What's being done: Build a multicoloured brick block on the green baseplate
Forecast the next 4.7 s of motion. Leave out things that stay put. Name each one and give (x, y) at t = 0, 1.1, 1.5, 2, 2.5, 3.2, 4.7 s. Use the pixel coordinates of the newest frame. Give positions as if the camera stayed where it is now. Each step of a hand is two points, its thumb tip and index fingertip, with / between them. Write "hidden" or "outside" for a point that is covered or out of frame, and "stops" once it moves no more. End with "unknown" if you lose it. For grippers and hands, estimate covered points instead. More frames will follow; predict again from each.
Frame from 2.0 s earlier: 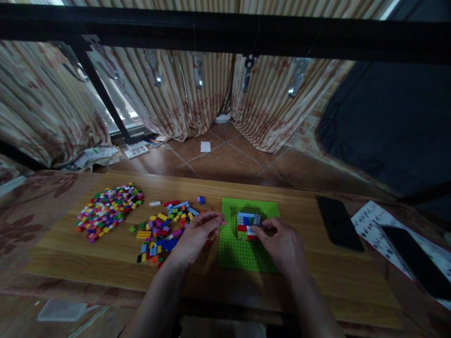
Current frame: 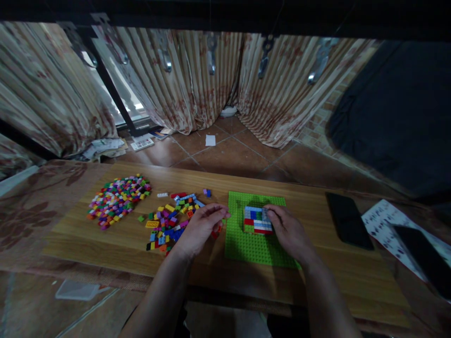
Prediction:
narrow yellow brick: hidden hidden hidden (198, 236) (198, 232) (270, 212) (271, 217)
left hand: (229, 211)/(230, 211) (229, 210)/(229, 211) (204, 201)/(204, 200) (173, 193)/(175, 196) (171, 196)/(173, 195) (188, 197)/(187, 196) (189, 197)/(188, 196)
right hand: (269, 213)/(262, 210) (265, 211)/(259, 210) (267, 211)/(266, 202) (214, 237)/(207, 235) (202, 233)/(197, 234) (272, 216)/(266, 207) (273, 210)/(270, 204)

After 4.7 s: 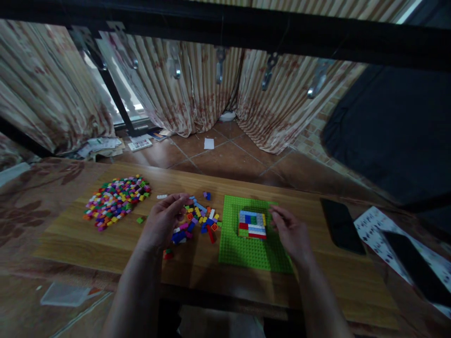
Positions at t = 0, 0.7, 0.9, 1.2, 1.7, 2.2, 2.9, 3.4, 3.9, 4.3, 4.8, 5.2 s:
wide yellow brick: (151, 227) (151, 227) (151, 227) (151, 227) (151, 227) (154, 227) (158, 216) (161, 209) (212, 211) (229, 218) (234, 226) (239, 236)
small lilac brick: hidden hidden hidden hidden (184, 230) (196, 221) (201, 223) (200, 223) hidden hidden hidden hidden
left hand: (192, 200)/(190, 199) (179, 198)/(181, 200) (172, 197)/(174, 201) (164, 197)/(168, 200) (145, 216)/(144, 221) (151, 221)/(159, 226) (169, 222)/(164, 216) (167, 212)/(161, 204) (211, 212)/(209, 205) (228, 220)/(227, 211) (234, 224)/(234, 215) (240, 231)/(241, 223)
right hand: (272, 214)/(268, 208) (260, 237)/(262, 210) (261, 236)/(266, 207) (231, 225)/(230, 212) (199, 227)/(189, 220) (199, 224)/(196, 219) (203, 226)/(198, 222) (202, 227)/(198, 218) (214, 218)/(210, 212) (229, 223)/(228, 217) (233, 237)/(230, 219) (238, 243)/(235, 233)

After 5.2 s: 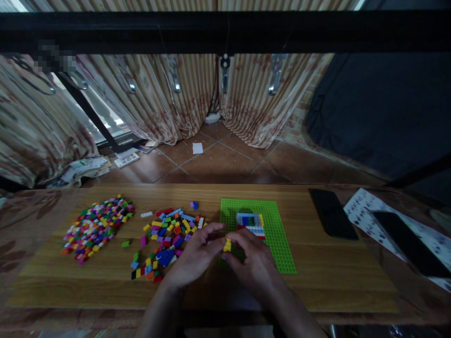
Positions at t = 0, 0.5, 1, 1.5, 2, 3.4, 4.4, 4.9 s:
wide yellow brick: (228, 245) (268, 233) (278, 228) (265, 235) (259, 231) (259, 231) (260, 232) (259, 234)
left hand: (227, 240)/(229, 230) (233, 231)/(234, 228) (235, 233)/(239, 228) (235, 234)/(240, 230) (236, 234)/(241, 231) (236, 236)/(240, 230) (233, 236)/(237, 231) (225, 234)/(230, 230)
right hand: (228, 253)/(224, 242) (263, 233)/(271, 226) (271, 232)/(277, 223) (266, 240)/(261, 230) (259, 236)/(263, 232) (255, 234)/(267, 244) (259, 230)/(262, 233) (263, 230)/(271, 234)

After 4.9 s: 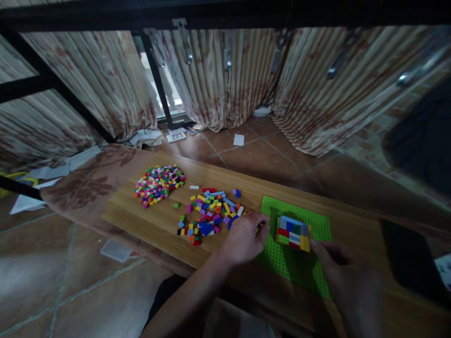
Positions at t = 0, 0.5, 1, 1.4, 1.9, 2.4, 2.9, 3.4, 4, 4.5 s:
small magenta brick: hidden hidden hidden hidden hidden hidden hidden (239, 235) (320, 263) (320, 245)
left hand: (267, 228)/(273, 226) (207, 186)/(208, 183) (187, 183)/(188, 180) (189, 184)/(189, 181) (176, 192)/(178, 187) (192, 253)/(179, 225) (207, 237)/(187, 208) (216, 231)/(201, 201) (216, 222)/(203, 199) (215, 221)/(205, 202)
right hand: (310, 240)/(316, 248) (249, 228)/(245, 224) (229, 211)/(226, 208) (228, 207)/(229, 211) (248, 250)/(241, 246) (252, 313)/(242, 302) (218, 230)/(216, 229) (238, 239)/(239, 237) (320, 266)/(313, 256) (324, 250)/(317, 241)

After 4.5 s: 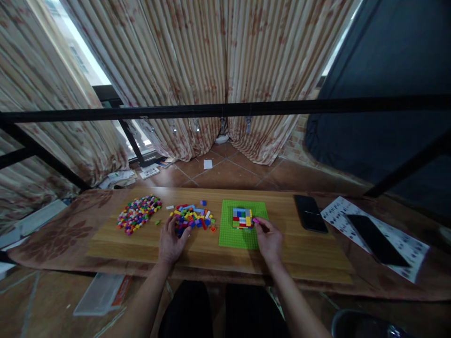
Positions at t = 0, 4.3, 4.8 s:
left hand: (188, 228)/(178, 217) (174, 217)/(179, 216) (161, 221)/(166, 217)
right hand: (256, 222)/(254, 220) (214, 307)/(208, 308) (213, 229)/(211, 229)

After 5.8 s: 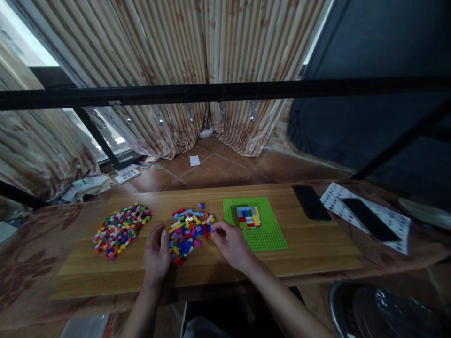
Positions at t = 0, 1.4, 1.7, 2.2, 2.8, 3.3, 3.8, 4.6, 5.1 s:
small lilac brick: (214, 228) (269, 228) (266, 227) (268, 226) (263, 219) (264, 218) (210, 246) (205, 246) (205, 246)
right hand: (213, 233)/(209, 232) (269, 231)/(266, 226) (268, 231)/(265, 225) (269, 230)/(267, 224) (265, 222)/(262, 218) (264, 222)/(262, 216) (211, 249)/(205, 247) (210, 222)/(209, 224) (207, 227)/(204, 228)

